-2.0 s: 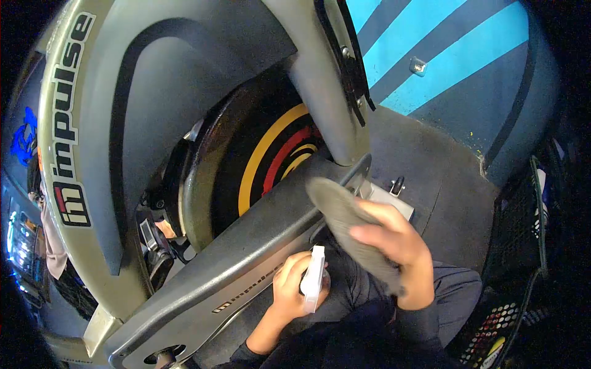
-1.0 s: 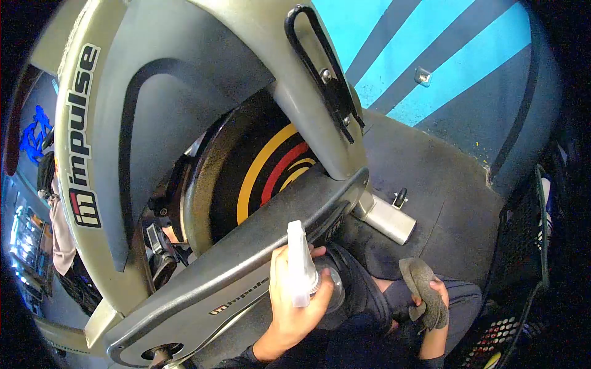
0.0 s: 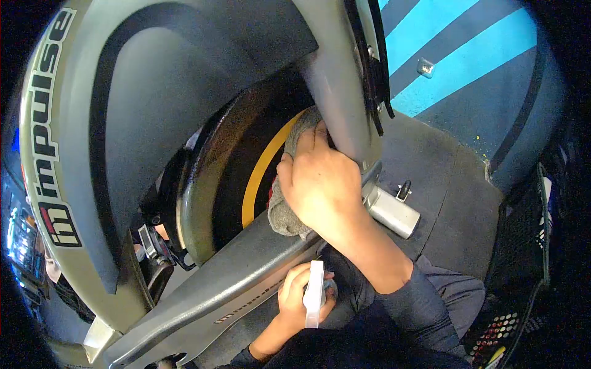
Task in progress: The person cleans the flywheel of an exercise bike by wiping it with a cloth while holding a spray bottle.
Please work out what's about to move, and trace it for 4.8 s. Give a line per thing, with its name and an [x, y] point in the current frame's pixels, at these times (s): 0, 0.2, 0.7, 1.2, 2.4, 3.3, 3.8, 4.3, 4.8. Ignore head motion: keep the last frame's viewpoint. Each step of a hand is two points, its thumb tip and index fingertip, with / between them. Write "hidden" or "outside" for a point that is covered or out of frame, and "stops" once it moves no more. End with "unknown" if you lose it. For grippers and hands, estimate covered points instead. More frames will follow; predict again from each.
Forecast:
gray cloth: [288, 175] [278, 199] [280, 202] [250, 236] [291, 200] [292, 192] [274, 215] [256, 225] [287, 187]
clear spray bottle with white nozzle: [317, 293] [316, 294] [316, 293] [312, 322] [319, 293] [318, 294] [315, 301] [313, 315] [318, 292]
right hand: [288, 154]/[310, 138] [274, 188]/[296, 182] [275, 184]/[296, 191] [243, 234]/[269, 203] [282, 176]/[301, 187] [288, 167]/[308, 175] [266, 209]/[288, 209] [254, 217]/[279, 195] [285, 160]/[310, 149]

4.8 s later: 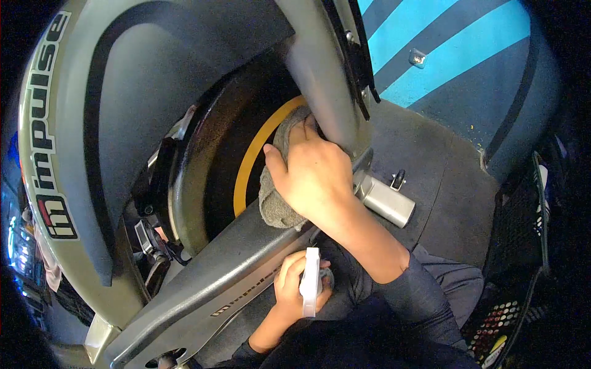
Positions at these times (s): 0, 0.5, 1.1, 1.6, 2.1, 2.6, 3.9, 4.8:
gray cloth: [277, 175] [268, 166] [238, 180] [240, 176] [255, 163] [230, 191] [265, 182] [233, 211]
clear spray bottle with white nozzle: [313, 281] [312, 284] [309, 299] [312, 290] [313, 284] [307, 315] [312, 286] [314, 314]
left hand: [323, 276]/[314, 256] [323, 276]/[314, 256] [326, 281]/[311, 260] [326, 278]/[312, 259] [323, 276]/[314, 256] [324, 282]/[312, 263] [324, 276]/[311, 258] [339, 291]/[321, 267]
right hand: [274, 148]/[299, 138] [267, 139]/[290, 127] [239, 188]/[249, 142] [239, 176]/[252, 147] [260, 132]/[277, 113] [234, 208]/[245, 165] [262, 180]/[284, 149] [229, 220]/[252, 179]

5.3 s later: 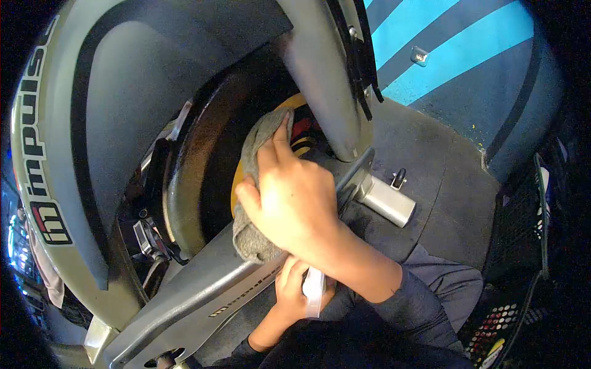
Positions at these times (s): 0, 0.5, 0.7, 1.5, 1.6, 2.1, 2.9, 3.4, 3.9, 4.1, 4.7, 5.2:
gray cloth: [251, 183] [269, 168] [229, 210] [257, 172] [250, 177] [245, 168] [260, 170] [424, 278] [422, 270] [377, 242] [277, 168] [248, 187]
clear spray bottle with white nozzle: [315, 290] [315, 281] [313, 309] [314, 284] [313, 290] [314, 285] [314, 282] [306, 284] [313, 281] [309, 282] [312, 285] [307, 302]
left hand: [331, 280]/[315, 252] [327, 277]/[317, 257] [329, 288]/[318, 265] [327, 279]/[315, 258] [328, 280]/[313, 259] [327, 279]/[316, 259] [328, 278]/[317, 256] [319, 279]/[287, 242] [322, 273]/[303, 253] [320, 274]/[311, 257] [325, 277]/[311, 258] [330, 281]/[311, 258]
right hand: [248, 181]/[274, 150] [266, 154]/[289, 132] [226, 214]/[246, 174] [254, 157]/[276, 128] [247, 173]/[267, 141] [243, 156]/[263, 131] [260, 167]/[276, 128] [433, 269]/[417, 258] [434, 262]/[414, 245] [371, 245]/[377, 197] [269, 157]/[287, 123] [250, 195]/[265, 151]

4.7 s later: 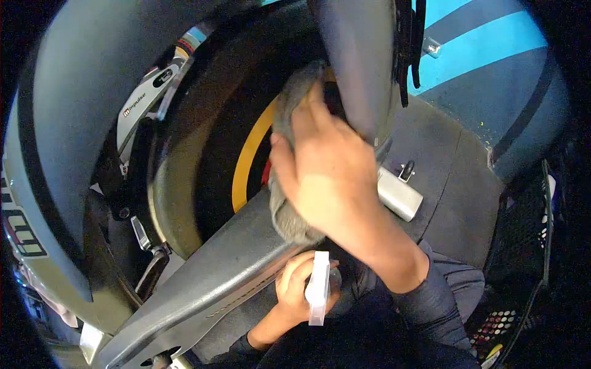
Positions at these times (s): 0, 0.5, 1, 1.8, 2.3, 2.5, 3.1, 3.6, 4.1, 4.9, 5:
gray cloth: [288, 157] [254, 179] [250, 189] [249, 191] [250, 192] [244, 190] [239, 193] [266, 189] [287, 158] [266, 182] [255, 184]
clear spray bottle with white nozzle: [320, 287] [314, 303] [314, 302] [316, 305] [315, 300] [314, 306] [314, 309] [316, 291] [320, 285] [317, 290] [315, 295]
right hand: [280, 143]/[303, 105] [256, 188]/[275, 137] [249, 206]/[262, 145] [244, 200]/[268, 140] [251, 202]/[269, 145] [244, 198]/[265, 144] [241, 207]/[258, 144] [255, 191]/[282, 137] [280, 146]/[304, 115] [267, 183]/[284, 130] [260, 197]/[274, 134]

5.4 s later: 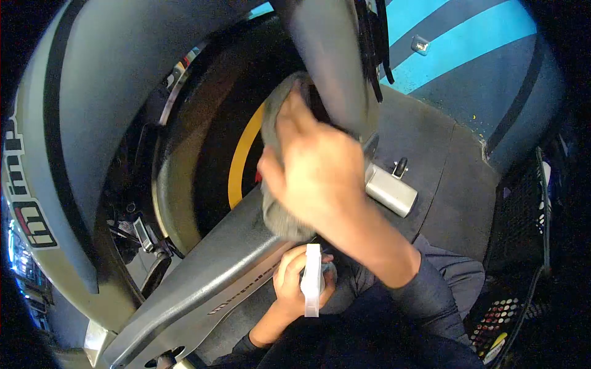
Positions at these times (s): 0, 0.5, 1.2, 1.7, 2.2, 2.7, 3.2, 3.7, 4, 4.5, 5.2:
gray cloth: [276, 159] [271, 147] [246, 156] [221, 190] [269, 149] [233, 178] [234, 189] [275, 161] [342, 218] [435, 266] [394, 273]
clear spray bottle with white nozzle: [314, 280] [315, 279] [314, 280] [310, 299] [313, 282] [311, 304] [310, 307] [315, 280] [315, 281] [321, 281] [321, 283]
left hand: [327, 270]/[315, 251] [326, 270]/[317, 252] [328, 268]/[312, 250] [327, 278]/[315, 257] [325, 271]/[317, 255] [328, 272]/[313, 250] [326, 276]/[317, 255] [328, 270]/[317, 252] [327, 272]/[315, 252] [337, 274]/[322, 252] [331, 279]/[295, 242]
right hand: [273, 152]/[290, 115] [270, 127]/[295, 95] [246, 143]/[262, 96] [222, 200]/[238, 147] [266, 131]/[297, 99] [239, 186]/[260, 135] [233, 205]/[254, 145] [276, 154]/[294, 118] [343, 233]/[328, 172] [441, 259]/[435, 242] [394, 261]/[389, 258]

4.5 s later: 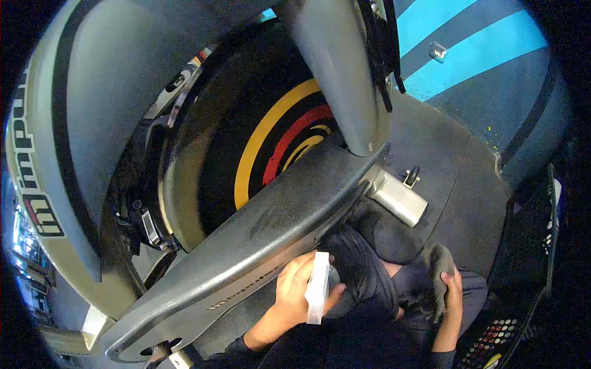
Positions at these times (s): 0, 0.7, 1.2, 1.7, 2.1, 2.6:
gray cloth: [438, 280] [397, 284] [416, 254] [252, 159] [246, 172] [242, 170]
clear spray bottle with white nozzle: [320, 287] [319, 289] [322, 286] [306, 306] hidden hidden
left hand: [338, 282]/[323, 259] [330, 286]/[296, 248] [331, 281]/[318, 252] [325, 280]/[304, 259] [333, 279]/[308, 251] [334, 286]/[301, 251]
right hand: [444, 274]/[440, 255] [398, 271]/[393, 268] [418, 248]/[416, 235] [259, 202]/[260, 149] [233, 210]/[230, 162] [231, 205]/[231, 161]

